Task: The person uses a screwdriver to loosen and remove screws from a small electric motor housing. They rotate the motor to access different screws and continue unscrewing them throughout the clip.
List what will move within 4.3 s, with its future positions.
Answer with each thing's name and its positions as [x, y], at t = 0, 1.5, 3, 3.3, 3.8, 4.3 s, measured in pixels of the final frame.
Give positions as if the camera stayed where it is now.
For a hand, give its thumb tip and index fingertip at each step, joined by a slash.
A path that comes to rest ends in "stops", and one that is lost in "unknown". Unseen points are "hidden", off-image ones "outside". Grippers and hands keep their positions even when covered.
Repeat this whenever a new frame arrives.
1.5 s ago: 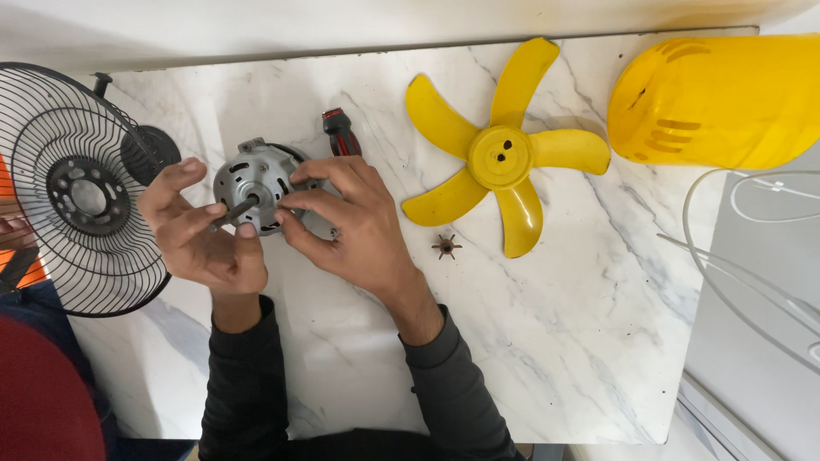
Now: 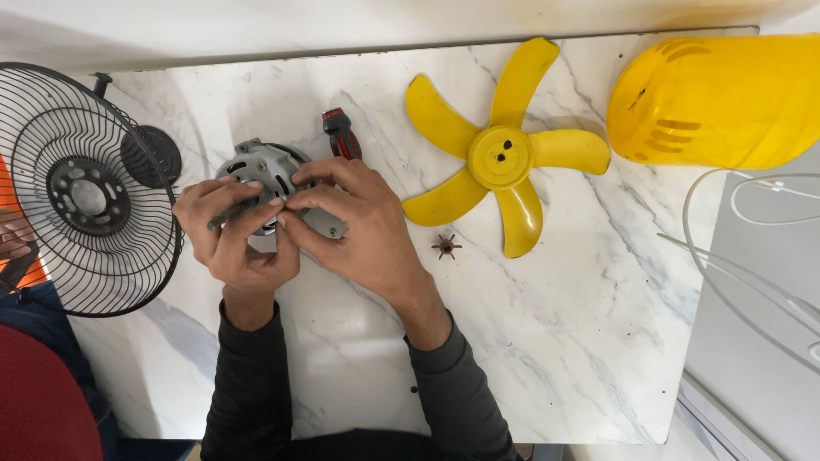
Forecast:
left hand: [281, 214]/[280, 207] [283, 199]/[271, 203] [286, 207]/[268, 206] [281, 206]/[260, 204] [281, 212]/[267, 205] [277, 214]/[267, 207]
right hand: [287, 219]/[295, 204] [285, 210]/[291, 197] [339, 194]/[377, 108] [322, 206]/[352, 144] [313, 212]/[360, 156] [309, 212]/[367, 162]

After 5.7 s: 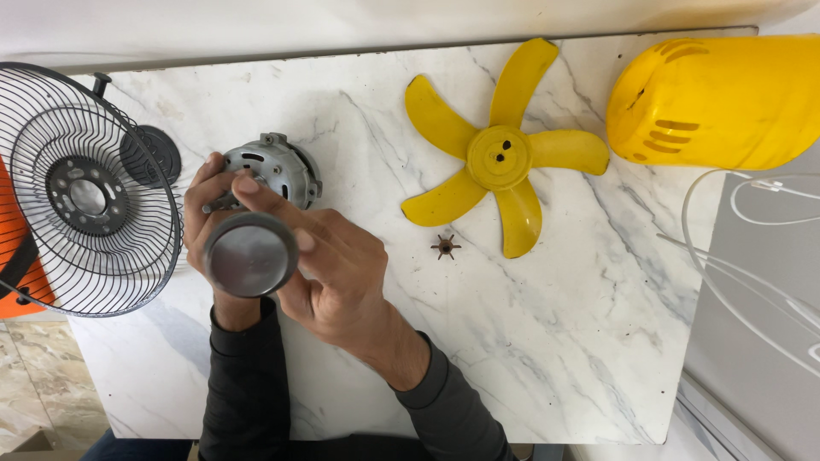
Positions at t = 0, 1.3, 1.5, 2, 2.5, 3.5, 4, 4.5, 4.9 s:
red and black screwdriver: [251, 254] [186, 277] [186, 285] [190, 286] [191, 275] [152, 286] [152, 289] [158, 285] [144, 258]
left hand: [286, 206]/[264, 203] [290, 211]/[282, 212] [286, 224]/[282, 214] [277, 218]/[269, 217] [278, 208]/[259, 218] [299, 224]/[280, 215] [299, 223]/[280, 212] [290, 215]/[274, 217] [293, 216]/[276, 208]
right hand: [256, 238]/[281, 217] [224, 276]/[210, 282] [215, 297]/[202, 294] [221, 292]/[207, 295] [225, 284]/[213, 281] [237, 261]/[222, 234] [237, 262]/[232, 235] [235, 261]/[240, 238] [234, 250]/[231, 220]

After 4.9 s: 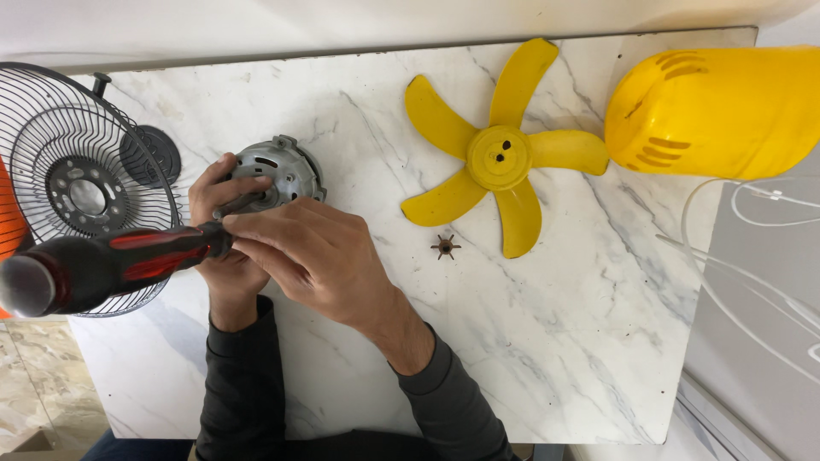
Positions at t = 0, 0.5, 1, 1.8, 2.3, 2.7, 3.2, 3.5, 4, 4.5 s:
red and black screwdriver: [146, 256] [145, 272] [168, 279] [146, 296] [125, 299] [137, 298] [168, 260] [156, 276] [142, 263] [157, 267]
left hand: [295, 215]/[277, 207] [289, 218]/[259, 197] [274, 214]/[267, 200] [266, 213]/[265, 214] [267, 213]/[262, 216] [278, 221]/[271, 211] [293, 222]/[266, 202] [272, 232]/[264, 210] [284, 220]/[261, 204] [284, 221]/[264, 205]
right hand: [235, 249]/[233, 220] [238, 256]/[216, 231] [232, 262]/[212, 226] [230, 269]/[214, 236] [227, 270]/[213, 239] [227, 269]/[210, 234] [243, 253]/[233, 218] [238, 267]/[223, 231] [225, 272]/[229, 232] [226, 278]/[218, 224]

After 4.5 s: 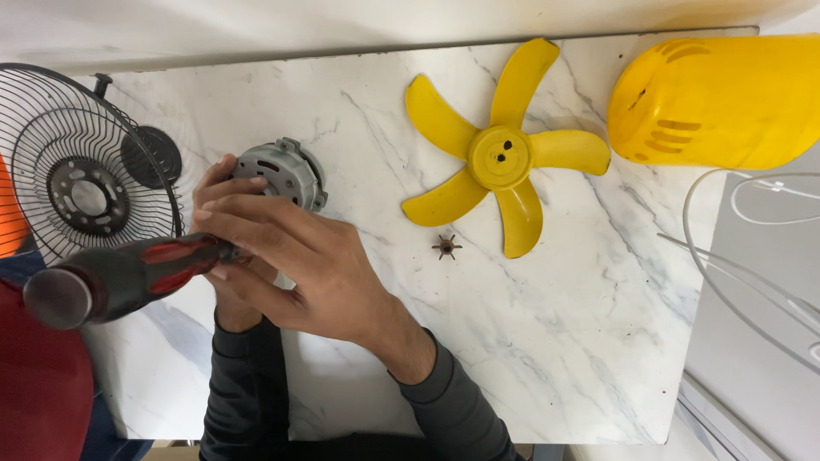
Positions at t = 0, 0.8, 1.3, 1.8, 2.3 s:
red and black screwdriver: [154, 266] [170, 278] [147, 280] [129, 302] [167, 304]
left hand: [282, 219]/[262, 204] [291, 229]/[266, 204] [280, 222]/[264, 210] [283, 217]/[285, 214] [286, 215]/[279, 213]
right hand: [224, 277]/[215, 223] [233, 265]/[220, 231] [227, 267]/[217, 236] [225, 274]/[213, 252] [245, 269]/[221, 245]

